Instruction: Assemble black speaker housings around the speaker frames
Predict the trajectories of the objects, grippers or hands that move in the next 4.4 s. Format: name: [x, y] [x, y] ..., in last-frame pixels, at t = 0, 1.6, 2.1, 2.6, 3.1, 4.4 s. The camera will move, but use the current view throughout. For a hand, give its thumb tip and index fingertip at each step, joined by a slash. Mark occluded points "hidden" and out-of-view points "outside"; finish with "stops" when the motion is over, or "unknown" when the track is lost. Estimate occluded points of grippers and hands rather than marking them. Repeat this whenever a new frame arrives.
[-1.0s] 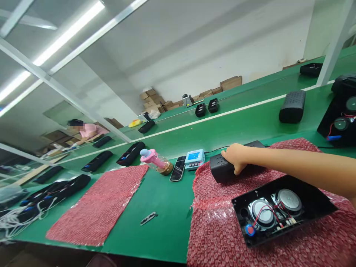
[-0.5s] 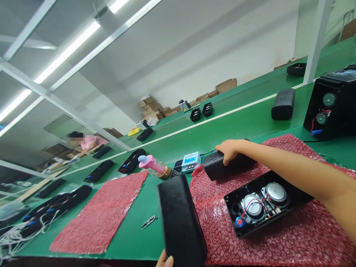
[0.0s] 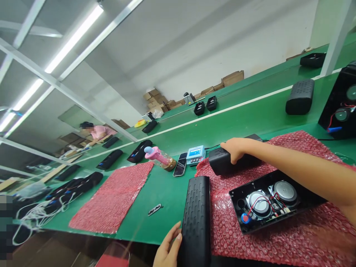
open black speaker frame with two drivers: [274, 200] [274, 200] [274, 200] [247, 200] hidden hidden
black textured speaker housing cover: [196, 221] hidden [207, 204] stops
black textured speaker housing cover: hidden [196, 227] [273, 198] [275, 189] [266, 196] [260, 193]
left hand: [182, 233]/[182, 225] [207, 230]/[241, 246] [263, 228]/[266, 209] [256, 226]/[257, 215] [257, 227]/[225, 196] [255, 222]/[231, 201]
right hand: [234, 165]/[224, 152] [223, 229]/[208, 210] [301, 197]/[232, 198] [325, 169]/[246, 179] [280, 222]/[242, 176] [263, 214]/[245, 178]

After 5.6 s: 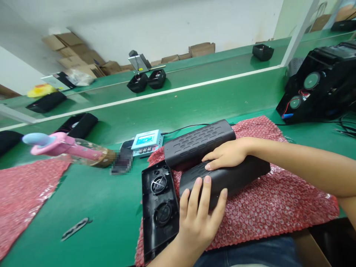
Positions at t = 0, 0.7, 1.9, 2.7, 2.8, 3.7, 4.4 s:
left hand: [219, 201]/[226, 193] [220, 202]/[224, 196] [220, 200]/[224, 196] [221, 202]/[225, 198] [221, 203]/[226, 200] [223, 207]/[228, 204] [222, 207]/[226, 202]

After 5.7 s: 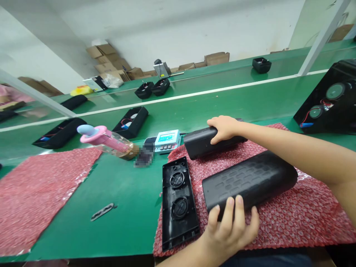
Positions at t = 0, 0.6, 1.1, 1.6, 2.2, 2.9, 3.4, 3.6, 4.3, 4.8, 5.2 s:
black textured speaker housing cover: [249, 183] [255, 196] stops
left hand: [249, 218]/[254, 212] [210, 177]/[209, 165] [205, 124]/[205, 129] [205, 124]/[205, 130] [206, 125]/[206, 129] [207, 125]/[206, 130] [210, 137]/[207, 131] [210, 140]/[207, 130] [215, 139]/[207, 131] [216, 140]/[207, 131] [217, 142]/[208, 131]
right hand: [211, 143]/[210, 130] [210, 140]/[210, 129] [209, 139]/[208, 130] [209, 139]/[209, 130] [210, 139]/[210, 129] [210, 140]/[210, 129] [211, 140]/[210, 129] [218, 137]/[210, 129] [218, 139]/[210, 130] [222, 140]/[210, 131] [223, 141]/[211, 131]

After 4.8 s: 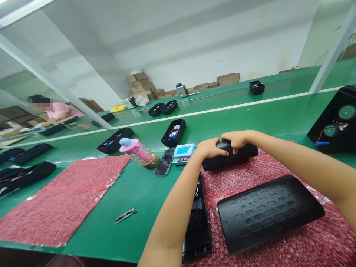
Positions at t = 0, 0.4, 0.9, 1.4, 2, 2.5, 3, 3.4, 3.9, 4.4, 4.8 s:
closed black speaker with textured housing: [229, 154] [230, 156] [229, 157] [233, 166] [236, 113] [243, 119] [254, 119] stops
black textured speaker housing cover: [268, 214] [268, 214] [268, 214] [268, 214] [268, 214] [265, 214] [261, 215] [253, 200] [253, 187] stops
left hand: [228, 154]/[221, 146] [229, 157]/[221, 146] [225, 161]/[221, 148] [228, 180]/[224, 154] [167, 176]/[171, 176] [173, 178]/[177, 179] [188, 179]/[189, 179] [264, 237]/[255, 192] [252, 210]/[242, 175] [253, 212]/[243, 176] [254, 215]/[244, 178]
right hand: [234, 154]/[223, 146] [235, 156]/[224, 146] [235, 158]/[225, 147] [246, 173]/[221, 150] [233, 120]/[243, 101] [235, 117]/[242, 112] [285, 209]/[265, 186] [283, 210]/[260, 176] [259, 191]/[257, 175] [253, 191]/[254, 176] [250, 196]/[253, 177]

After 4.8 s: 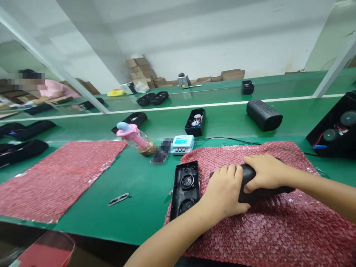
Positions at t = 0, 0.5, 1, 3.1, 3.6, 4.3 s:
open black speaker frame with two drivers: hidden hidden hidden [121, 190] [137, 204] [137, 207]
left hand: [247, 208]/[241, 173] [247, 206]/[240, 172] [243, 185]/[241, 166] [131, 167]/[121, 187] [159, 178]/[147, 195] [187, 189]/[179, 179]
right hand: [245, 190]/[250, 172] [246, 185]/[246, 173] [240, 183]/[237, 168] [240, 181]/[239, 169] [239, 180]/[242, 170] [247, 176]/[236, 166]

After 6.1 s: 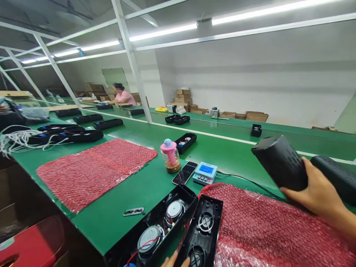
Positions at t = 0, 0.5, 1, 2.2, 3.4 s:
black textured speaker housing cover: hidden hidden [219, 243] [154, 219] [146, 248]
black textured speaker housing cover: [281, 165] [273, 165] [267, 165] [267, 165] hidden
open black speaker frame with two drivers: [156, 230] [156, 230] [156, 230] [150, 259] outside

